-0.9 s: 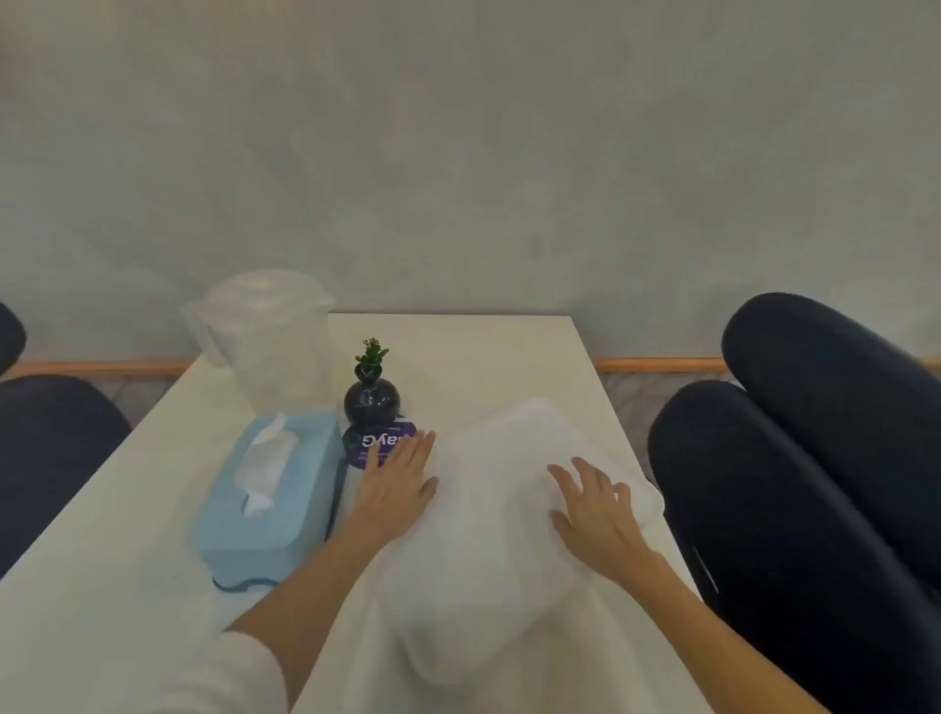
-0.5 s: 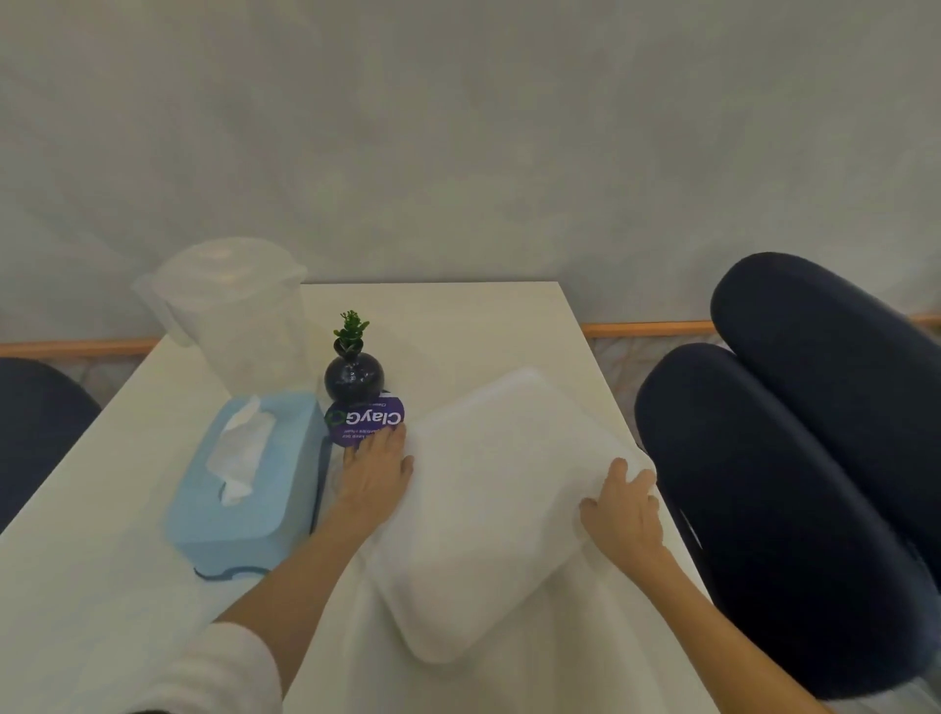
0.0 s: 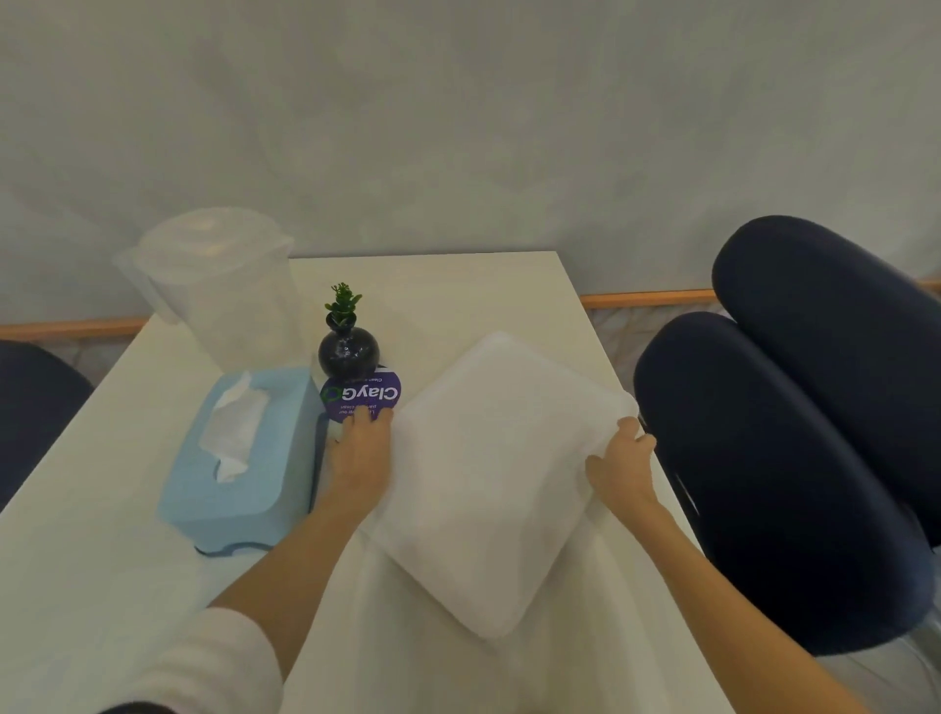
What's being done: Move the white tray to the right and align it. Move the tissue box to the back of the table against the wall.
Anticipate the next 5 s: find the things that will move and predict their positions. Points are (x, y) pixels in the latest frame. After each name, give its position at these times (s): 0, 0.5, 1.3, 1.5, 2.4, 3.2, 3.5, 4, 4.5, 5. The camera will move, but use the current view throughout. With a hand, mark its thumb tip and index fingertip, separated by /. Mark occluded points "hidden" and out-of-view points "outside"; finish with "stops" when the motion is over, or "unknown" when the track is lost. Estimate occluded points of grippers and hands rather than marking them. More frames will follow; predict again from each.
white plastic tray: (493, 474) (516, 469) (554, 489) (555, 489) (560, 476) stops
light blue tissue box: (243, 458) (243, 458) (243, 458) (243, 458) (243, 458) (248, 449) (245, 470) (266, 468) (487, 334) (513, 279)
left hand: (373, 441)/(381, 410) (402, 467)/(399, 458) (453, 546)/(444, 540) (454, 546)/(445, 539) (171, 465)/(171, 452) (214, 473)/(211, 477) (163, 467)/(167, 502) (189, 467)/(179, 449) (425, 322)/(389, 305) (470, 263)/(464, 272)
right hand: (596, 457)/(620, 424) (626, 459)/(620, 446) (644, 450)/(650, 450) (644, 450)/(652, 452) (369, 376)/(371, 354) (286, 400)/(305, 368) (308, 418)/(331, 401) (341, 447)/(348, 410) (546, 339)/(554, 303) (548, 281)/(552, 268)

